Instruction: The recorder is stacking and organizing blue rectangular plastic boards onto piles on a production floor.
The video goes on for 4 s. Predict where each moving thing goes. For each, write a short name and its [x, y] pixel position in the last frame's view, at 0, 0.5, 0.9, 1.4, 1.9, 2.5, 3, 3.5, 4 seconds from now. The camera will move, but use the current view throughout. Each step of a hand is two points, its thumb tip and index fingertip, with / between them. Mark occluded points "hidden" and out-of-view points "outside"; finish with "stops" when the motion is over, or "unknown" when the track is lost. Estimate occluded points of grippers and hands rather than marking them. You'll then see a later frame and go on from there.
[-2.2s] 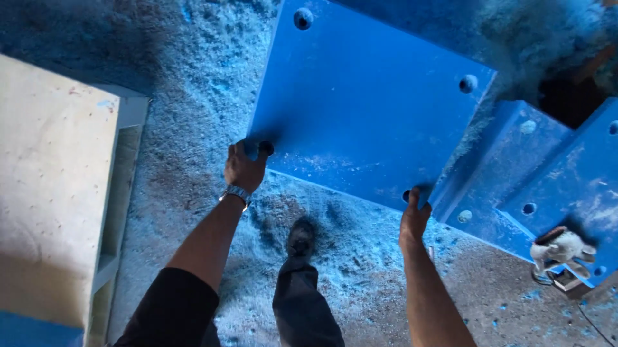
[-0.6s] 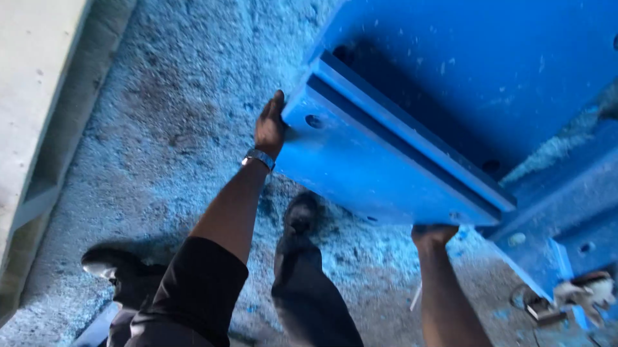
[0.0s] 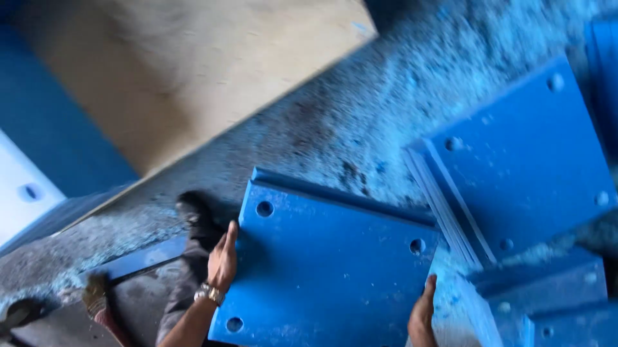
pair of blue plastic boards: [326, 275] [168, 268] outside outside outside outside outside outside outside
left hand: [235, 232]/[236, 231] [79, 303]/[112, 285] [41, 343]/[67, 312] [79, 317]/[99, 289] [37, 283]/[69, 253] outside/[55, 244] outside/[53, 252] [173, 259]/[188, 263] [355, 179]/[354, 174]

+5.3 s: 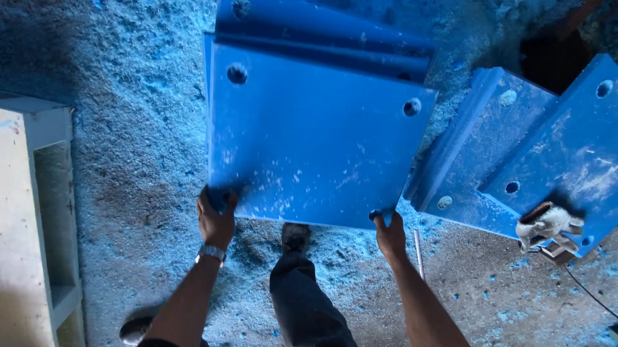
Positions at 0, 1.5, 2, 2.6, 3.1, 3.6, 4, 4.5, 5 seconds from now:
pair of scuffed blue plastic boards: [314, 140] [221, 322] outside outside outside outside outside outside outside
left hand: [237, 195]/[205, 185] outside outside outside outside outside outside outside outside

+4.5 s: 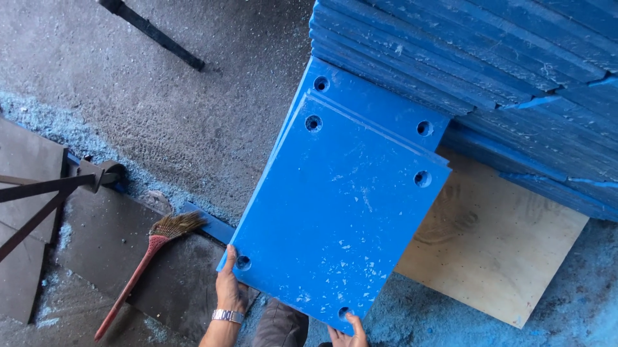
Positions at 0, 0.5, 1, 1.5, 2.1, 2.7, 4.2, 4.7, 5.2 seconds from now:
pair of scuffed blue plastic boards: [331, 217] [346, 178] [334, 163] [334, 177] stops
left hand: [229, 249]/[237, 251] [249, 213]/[253, 223] [244, 214]/[250, 222] [328, 327]/[320, 321] outside outside outside outside outside
right hand: [350, 314]/[350, 310] [370, 277]/[365, 273] [361, 287]/[354, 282] outside outside outside outside unknown

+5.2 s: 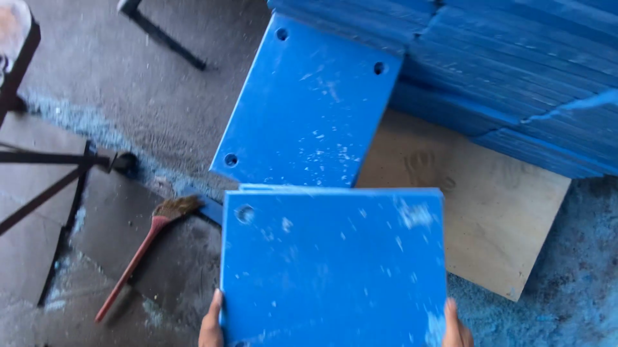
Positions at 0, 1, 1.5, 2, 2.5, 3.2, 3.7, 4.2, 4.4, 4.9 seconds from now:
pair of flecked blue plastic boards: [333, 280] [308, 131] [300, 106] [298, 92] [301, 104] [377, 159] stops
left hand: [223, 299]/[236, 293] [259, 218]/[270, 224] [212, 170]/[228, 177] [217, 152]/[230, 171] [200, 147]/[188, 152] [448, 346]/[449, 334] outside outside outside outside

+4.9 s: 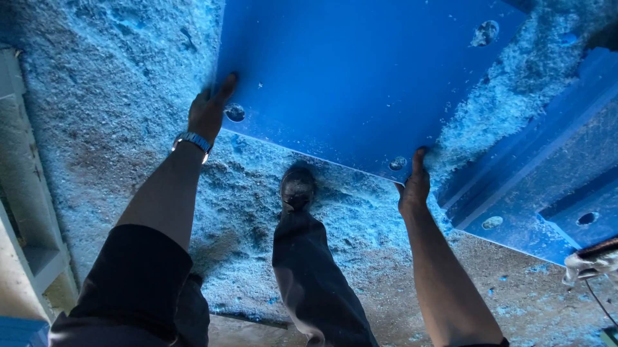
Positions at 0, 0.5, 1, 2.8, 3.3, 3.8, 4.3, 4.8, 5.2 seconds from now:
pair of dusty blue plastic boards: [362, 67] [353, 86] [280, 221] outside outside outside outside outside outside
left hand: [230, 78]/[224, 80] [224, 117]/[226, 132] [154, 213]/[169, 223] unknown
right hand: [420, 151]/[417, 150] [429, 184]/[423, 184] [422, 278]/[402, 295] outside outside outside outside outside outside

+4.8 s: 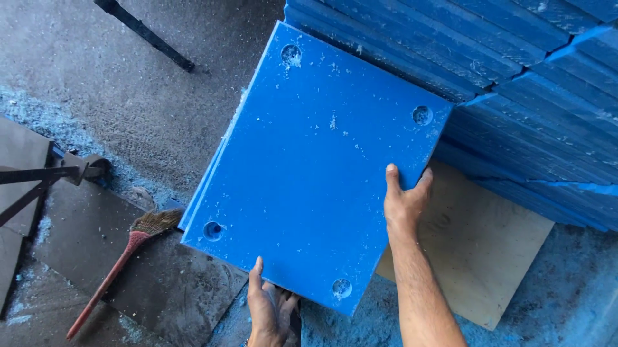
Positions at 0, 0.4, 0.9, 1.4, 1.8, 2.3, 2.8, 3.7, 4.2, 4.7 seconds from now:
pair of dusty blue plastic boards: [319, 173] [322, 168] [313, 169] [316, 169] [322, 159] [315, 151] [292, 143] hidden hidden hidden
left hand: [254, 262]/[285, 263] [261, 267]/[284, 261] [251, 132]/[231, 115] [257, 122]/[236, 128] [254, 112]/[233, 119] [233, 130]/[223, 138] [197, 247]/[176, 234] outside outside outside
right hand: [390, 168]/[427, 166] [404, 164]/[428, 161] [363, 247]/[365, 235] [370, 224]/[383, 215] [386, 197]/[393, 191] [382, 209]/[392, 203] [367, 331]/[347, 311] outside outside outside

